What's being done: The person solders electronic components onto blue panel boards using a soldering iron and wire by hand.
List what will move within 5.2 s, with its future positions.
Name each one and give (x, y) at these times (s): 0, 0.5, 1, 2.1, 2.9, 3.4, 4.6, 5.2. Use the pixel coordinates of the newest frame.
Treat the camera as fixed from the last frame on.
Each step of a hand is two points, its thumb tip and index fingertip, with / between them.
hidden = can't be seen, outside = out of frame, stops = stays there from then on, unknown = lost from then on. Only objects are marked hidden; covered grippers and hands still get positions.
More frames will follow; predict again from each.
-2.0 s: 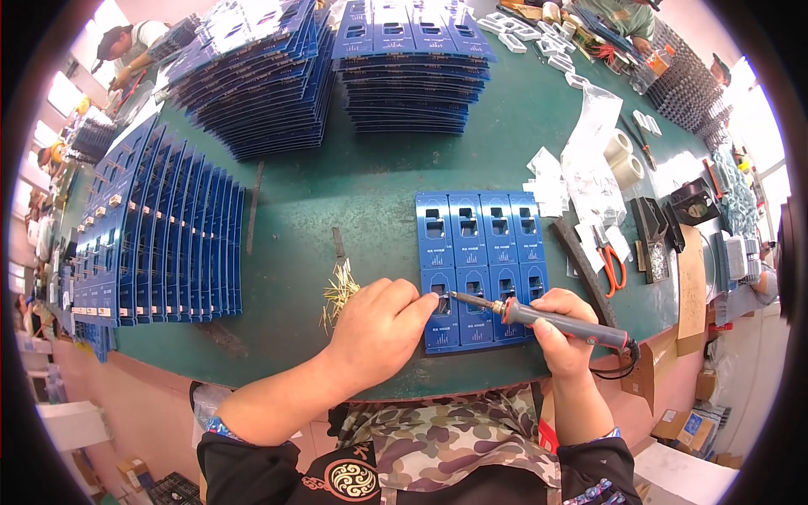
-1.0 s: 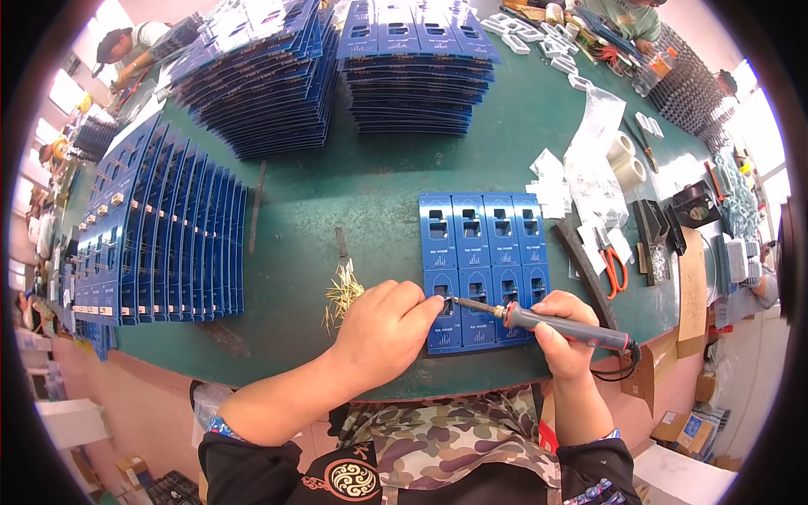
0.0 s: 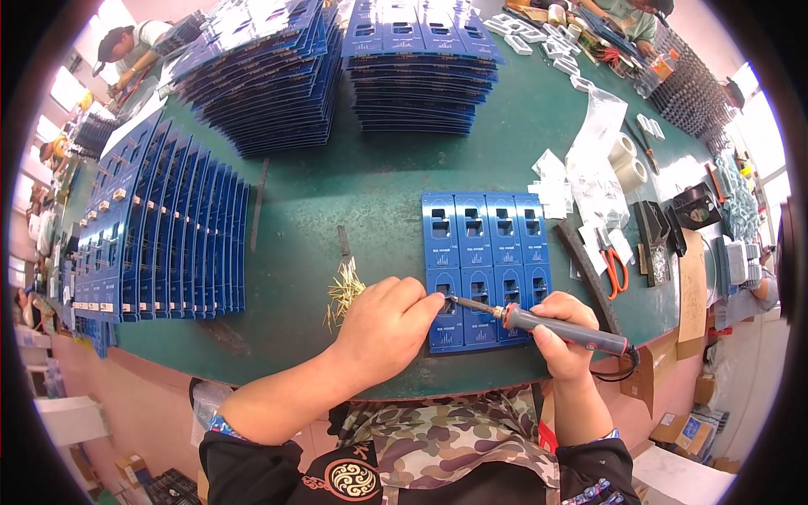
grey and red soldering iron: (543, 324) (542, 325) (512, 350) (544, 334) (545, 334) (547, 336) (535, 344) (585, 310)
thin solder wire: (447, 297) (449, 296) (489, 371) (445, 312) (446, 312) (447, 313) (508, 365) hidden
left hand: (425, 312)/(437, 300) (425, 313)/(438, 298) (475, 386)/(484, 375) (424, 332)/(431, 316) (426, 329)/(435, 316) (427, 331)/(436, 316) (493, 376)/(507, 362) (418, 337)/(420, 331)
right hand: (533, 331)/(537, 311) (532, 331)/(537, 313) (495, 371)/(510, 337) (539, 338)/(538, 321) (540, 337)/(539, 322) (541, 339)/(541, 324) (515, 361)/(531, 331) (577, 319)/(586, 294)

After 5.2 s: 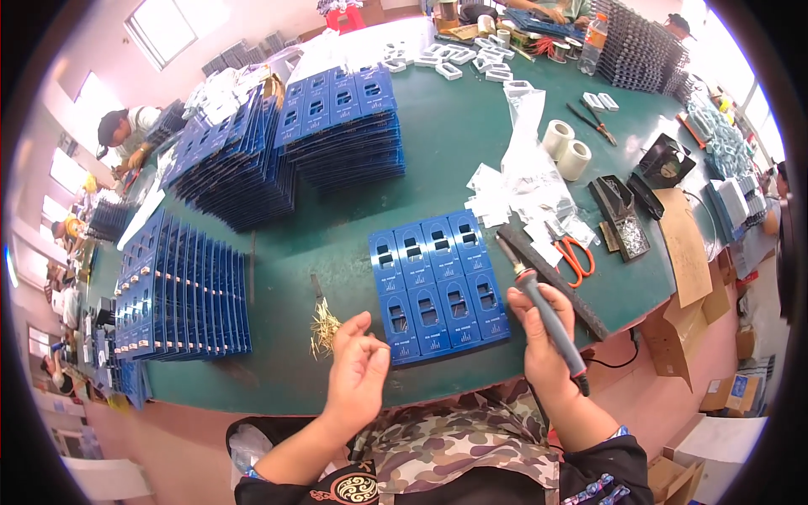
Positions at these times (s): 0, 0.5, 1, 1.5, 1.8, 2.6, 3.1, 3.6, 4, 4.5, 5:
grey and red soldering iron: (539, 303) (534, 336) (523, 349) (569, 285) (567, 286) (562, 287) (563, 287) (567, 282) (570, 279) (558, 270) (558, 270)
thin solder wire: hidden hidden (484, 370) (466, 288) (472, 279) (473, 280) (474, 281) (475, 280) (468, 271) (472, 264) (472, 265)
blue panel board: (437, 285) (439, 304) (440, 316) stops
left hand: (384, 353)/(385, 348) (390, 375)/(390, 369) (472, 377)/(470, 373) (455, 297)/(457, 288) (457, 292)/(461, 283) (458, 290)/(462, 282) (459, 292)/(463, 283) (460, 293)/(463, 283) (454, 282)/(458, 273) (459, 273)/(461, 266) (460, 274)/(462, 266)
right hand: (532, 312)/(537, 288) (527, 346)/(533, 319) (496, 373)/(518, 340) (563, 297)/(561, 274) (565, 285)/(560, 275) stops

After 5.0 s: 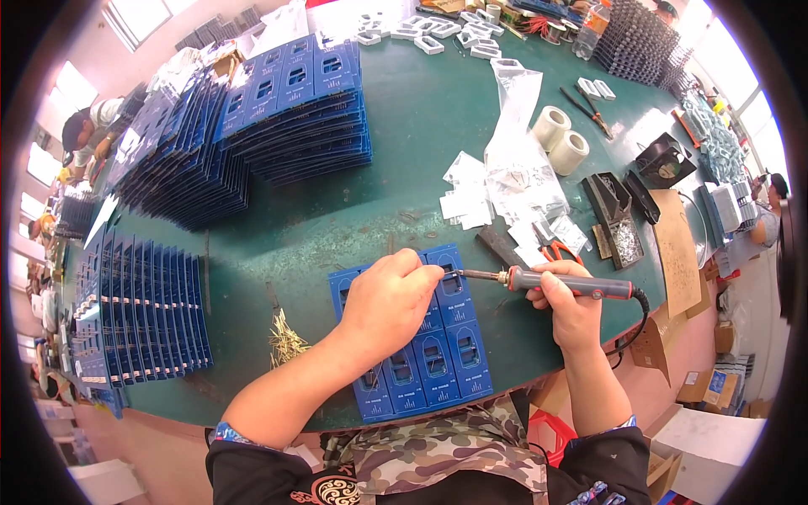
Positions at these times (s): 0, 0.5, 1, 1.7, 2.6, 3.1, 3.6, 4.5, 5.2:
grey and red soldering iron: (547, 282) (547, 285) (550, 283) (545, 287) (519, 300) stops
thin solder wire: (448, 273) (449, 276) (449, 275) (450, 277) (424, 306) (416, 280) stops
left hand: (433, 283)/(436, 274) (434, 287)/(437, 278) (433, 286)/(436, 277) (434, 288)/(438, 279) (406, 322)/(411, 312) (400, 295)/(404, 284) unknown
right hand: (544, 277)/(537, 272) (545, 279)/(537, 273) (549, 277)/(541, 272) (542, 283)/(535, 275) (502, 314)/(509, 286) (511, 293)/(512, 278) (507, 295)/(509, 280) stops

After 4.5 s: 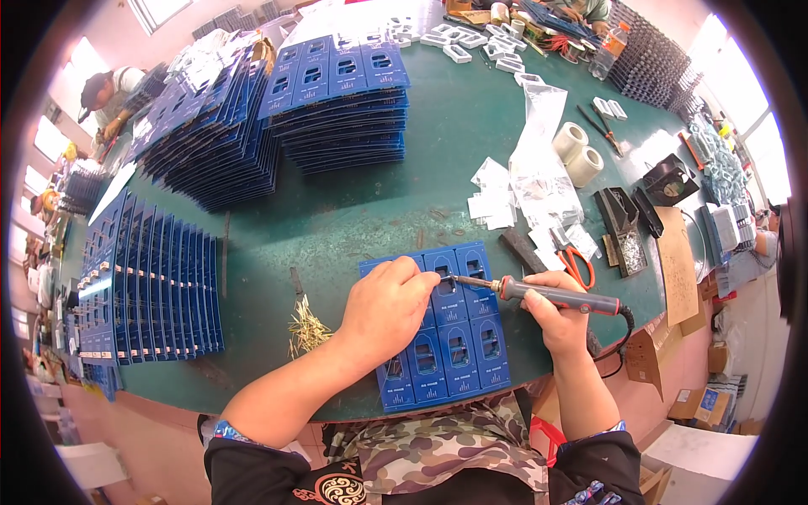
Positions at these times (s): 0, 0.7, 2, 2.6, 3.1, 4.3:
grey and red soldering iron: (538, 293) (537, 294) (541, 302) (542, 303) (540, 304) (517, 294)
thin solder wire: (444, 278) (443, 278) hidden hidden (452, 292) (407, 278)
right hand: (528, 295)/(528, 282) (526, 297)/(527, 283) (533, 305)/(531, 292) (533, 305)/(531, 295) (533, 307)/(530, 296) (508, 296)/(505, 280)

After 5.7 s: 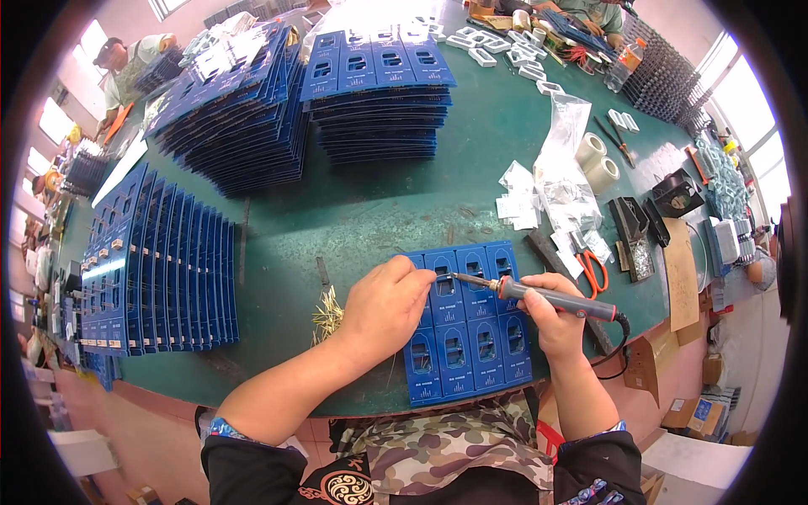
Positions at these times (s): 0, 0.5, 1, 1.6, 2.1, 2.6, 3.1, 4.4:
thin solder wire: hidden (442, 278) (441, 278) (441, 278) (444, 284) (448, 291) (450, 291) (469, 337)

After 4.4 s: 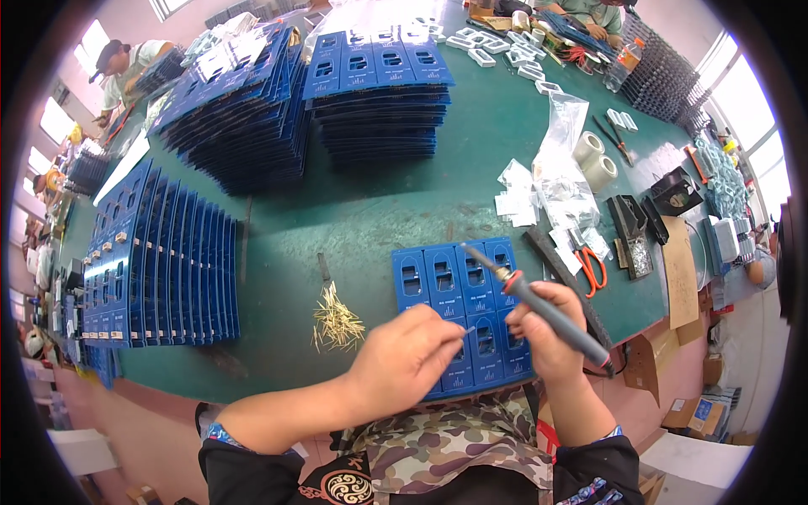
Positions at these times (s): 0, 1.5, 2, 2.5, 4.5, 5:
grey and red soldering iron: (538, 303) (507, 292) (508, 294) (510, 293) (512, 308) (512, 310)
thin solder wire: (468, 331) hidden (411, 278) (410, 278) hidden (417, 293)
right hand: (525, 320)/(532, 286) (494, 298)/(495, 284) (497, 297)/(496, 285) (499, 298)/(498, 285) (502, 311)/(501, 300) (502, 313)/(500, 300)

